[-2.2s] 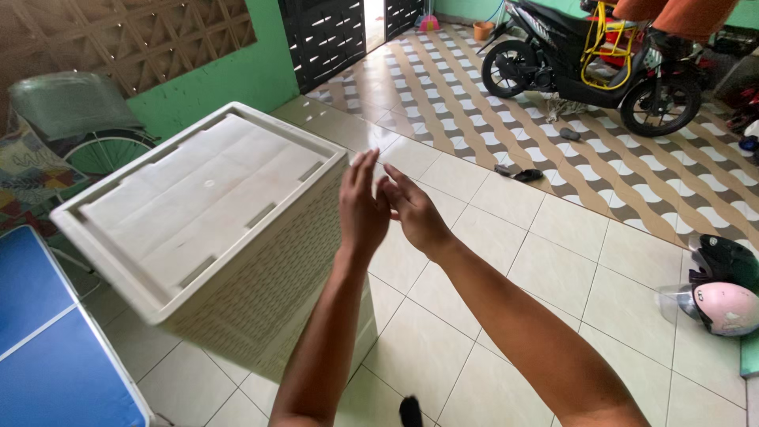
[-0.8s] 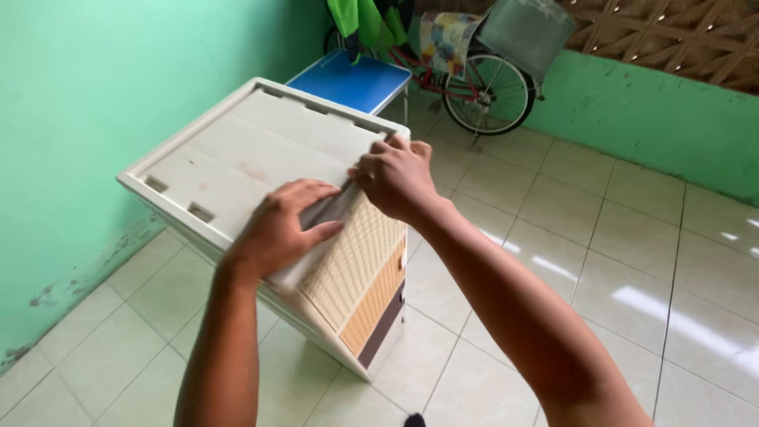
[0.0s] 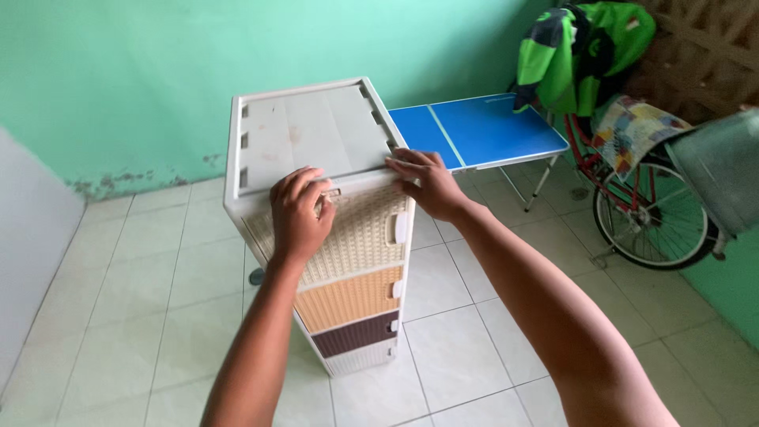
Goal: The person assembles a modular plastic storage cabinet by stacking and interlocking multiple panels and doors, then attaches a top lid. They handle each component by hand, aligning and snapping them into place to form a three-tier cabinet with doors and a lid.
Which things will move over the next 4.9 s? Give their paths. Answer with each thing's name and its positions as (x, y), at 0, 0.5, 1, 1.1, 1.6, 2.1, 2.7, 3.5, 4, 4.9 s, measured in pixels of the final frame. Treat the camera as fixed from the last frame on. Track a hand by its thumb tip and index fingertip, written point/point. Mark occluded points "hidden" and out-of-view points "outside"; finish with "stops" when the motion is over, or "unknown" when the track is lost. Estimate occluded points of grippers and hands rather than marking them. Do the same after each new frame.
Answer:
beige woven cabinet door: (338, 240) (338, 240) (319, 206) (320, 206) (314, 212) (225, 269) (222, 278) stops
orange woven cabinet door: (350, 299) (350, 299) (350, 299) (350, 299) (350, 299) (350, 299) (350, 299) (354, 299) (383, 366) (364, 421)
left hand: (322, 198)/(323, 185) (386, 219)/(372, 200) (389, 207)/(373, 202) (389, 206)/(373, 202) (385, 226)/(368, 227) (240, 329)/(225, 341) (314, 310)/(298, 321) (385, 272)/(376, 274) (381, 329)/(371, 332) (373, 332)/(367, 331)
right hand: (398, 185)/(386, 158) (385, 178)/(370, 144) (381, 146)/(372, 138) (381, 149)/(372, 138) (379, 159)/(370, 134) (373, 180)/(363, 138) (372, 228)/(398, 182) (390, 266)/(392, 246) (390, 271)/(404, 244) (392, 270)/(401, 261)

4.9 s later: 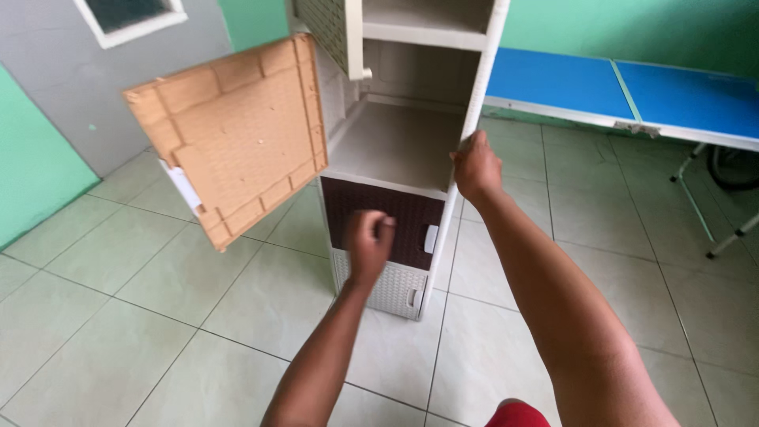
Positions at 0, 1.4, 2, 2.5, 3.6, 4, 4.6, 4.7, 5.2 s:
dark brown woven cabinet door: (391, 223) (303, 244) (271, 273) stops
white woven cabinet door: (389, 287) (389, 287) (379, 300) (365, 305) (300, 289) (300, 289) (298, 312) (318, 316) (362, 307)
left hand: (389, 219)/(382, 218) (273, 275)/(255, 272) (431, 327)/(421, 311) (419, 342)/(400, 338) (362, 332)/(352, 302) (360, 330)/(344, 297) (238, 360)/(260, 349) (283, 356)/(290, 353) (399, 341)/(382, 329)
right hand: (454, 152)/(472, 144) (478, 143)/(494, 137) (441, 261)/(460, 236) (437, 251)/(456, 231) (410, 330)/(415, 290) (416, 329)/(408, 290) (436, 303)/(456, 275) (432, 306)/(455, 278) (431, 310)/(454, 282)

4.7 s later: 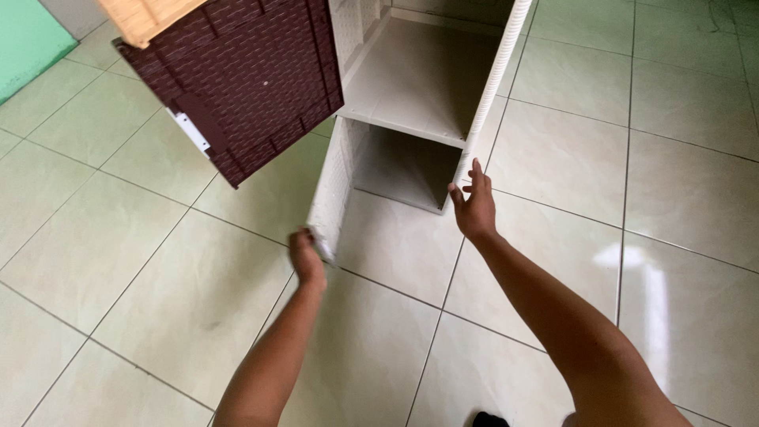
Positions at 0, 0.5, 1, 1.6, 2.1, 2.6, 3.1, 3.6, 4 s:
dark brown woven cabinet door: (243, 83) (243, 83) (243, 83) (243, 83) (243, 83) (243, 83) (307, 89) (367, 58) (358, 41)
white woven cabinet door: (332, 192) (376, 182) (376, 176) (374, 175) (373, 170) (363, 149) stops
left hand: (300, 231)/(308, 229) (413, 221)/(397, 212) (407, 215)/(401, 221) (405, 208)/(413, 212) (389, 199)/(396, 205) (218, 217)/(225, 207) (332, 193)/(337, 180) (424, 149)/(404, 144) (432, 136)/(407, 127)
right hand: (450, 188)/(478, 160) (447, 188)/(476, 161) (453, 174)/(445, 146) (436, 166)/(445, 155) (436, 161)/(445, 151) (424, 155)/(428, 138) (446, 102)/(466, 62) (432, 13)/outside (442, 15)/outside

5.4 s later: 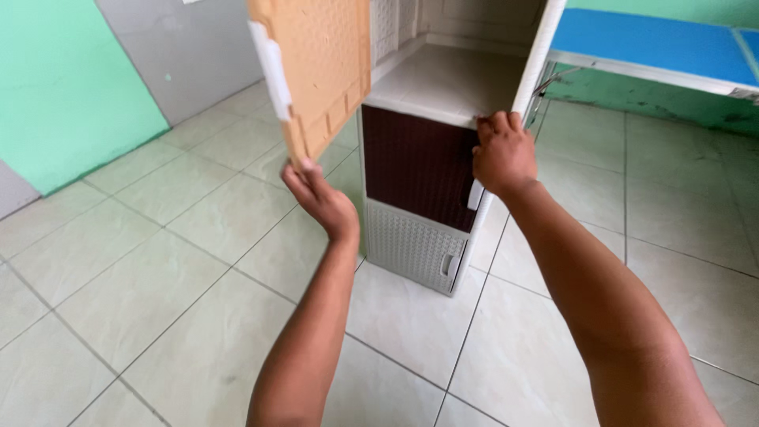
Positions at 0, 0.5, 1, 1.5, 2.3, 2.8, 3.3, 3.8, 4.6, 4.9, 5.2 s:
orange woven cabinet door: (320, 65) (384, 61) (405, 92) (413, 91) (416, 74) stops
left hand: (305, 161)/(302, 154) (437, 200)/(412, 156) (469, 197)/(458, 162) (477, 186)/(460, 139) (422, 35)/outside outside (466, 15)/outside (483, 59)/outside (479, 94)/(476, 49) (477, 98)/(472, 55) outside
right hand: (478, 150)/(483, 122) (550, 10)/(527, 7) (485, 48)/outside (490, 53)/(498, 9) (513, 30)/(503, 25) (500, 25)/outside (505, 32)/(499, 7) outside outside outside outside

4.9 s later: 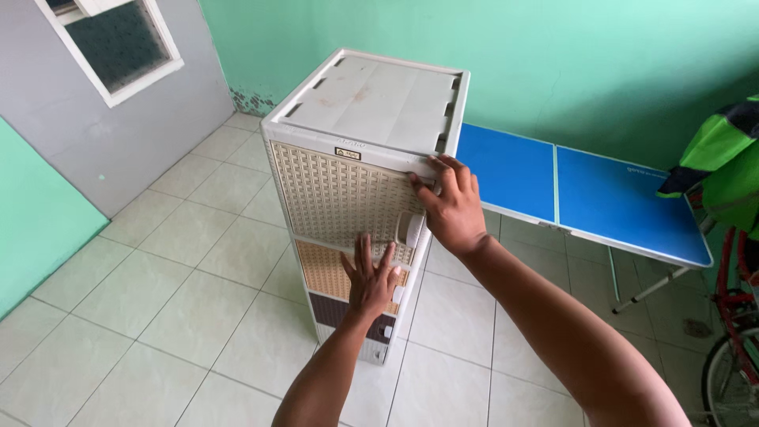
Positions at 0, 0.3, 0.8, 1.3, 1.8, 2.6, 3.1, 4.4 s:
tall plastic storage cabinet: (358, 213) (358, 213) (358, 213) (358, 213) (358, 213) (358, 213) (358, 213) (404, 233)
beige woven cabinet door: (346, 199) (335, 216) (349, 219) (349, 219) (349, 219) (349, 219) (349, 219) (368, 219)
orange woven cabinet door: (338, 275) (338, 275) (338, 275) (338, 275) (338, 275) (338, 275) (338, 275) (354, 295)
dark brown woven cabinet door: (338, 317) (338, 317) (338, 317) (338, 317) (338, 317) (338, 317) (338, 317) (347, 336)
white woven cabinet door: (370, 350) (370, 350) (370, 350) (370, 350) (370, 350) (370, 350) (370, 350) (340, 361)
left hand: (398, 269)/(390, 244) (397, 212)/(393, 184) (405, 187)/(404, 168) (384, 169)/(381, 148) (327, 160)/(323, 142) (285, 192)/(275, 175) (327, 149)/(319, 128) (364, 116)/(368, 102)
right hand: (429, 193)/(413, 178) (425, 208)/(407, 198) (424, 204)/(414, 198) (438, 194)/(447, 190) (451, 202)/(494, 184) (430, 138)/(432, 123) (472, 117)/(465, 118) (487, 208)/(529, 195)

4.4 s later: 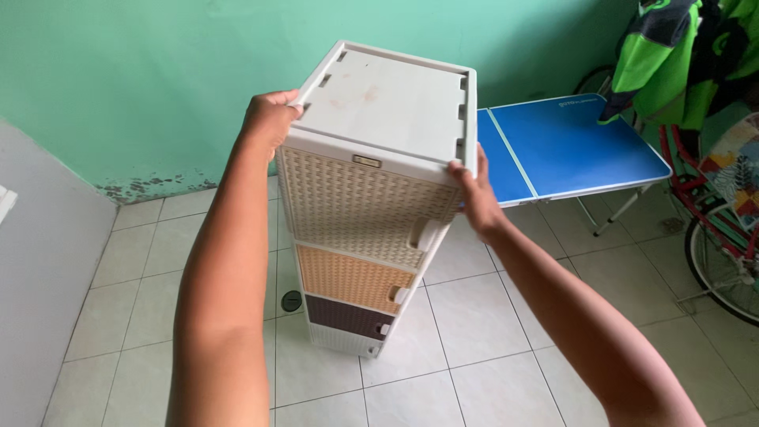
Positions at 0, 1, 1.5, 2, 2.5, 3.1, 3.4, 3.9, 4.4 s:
tall plastic storage cabinet: (368, 208) (320, 150) (308, 125) (319, 112) (321, 110) (320, 153) (315, 142) (307, 120) (297, 89)
beige woven cabinet door: (365, 210) (315, 158) (319, 126) (324, 106) (317, 102) (307, 147) (296, 141) (296, 117) (298, 89)
orange woven cabinet door: (353, 281) (345, 221) (350, 185) (340, 175) (329, 173) (309, 212) (312, 205) (317, 181) (314, 147)
dark brown woven cabinet door: (349, 319) (361, 254) (365, 219) (344, 212) (334, 213) (310, 248) (321, 240) (328, 215) (321, 179)
white woven cabinet door: (345, 343) (371, 274) (375, 238) (347, 235) (335, 236) (310, 271) (325, 260) (333, 237) (324, 199)
left hand: (301, 108)/(297, 93) (217, 124)/(213, 108) (234, 124)/(233, 110) (260, 85)/(262, 75) (262, 67)/(269, 56) (274, 73)/(272, 67) (255, 79)/(256, 69) (246, 84)/(248, 76) (248, 78)/(251, 71)
right hand: (453, 165)/(476, 141) (363, 97)/(383, 68) (363, 51)/(359, 57) (399, 56)/(397, 59) (407, 64)/(406, 67) (386, 125)/(423, 114) (354, 124)/(395, 109) (352, 93)/(383, 77) (365, 60)/(368, 68)

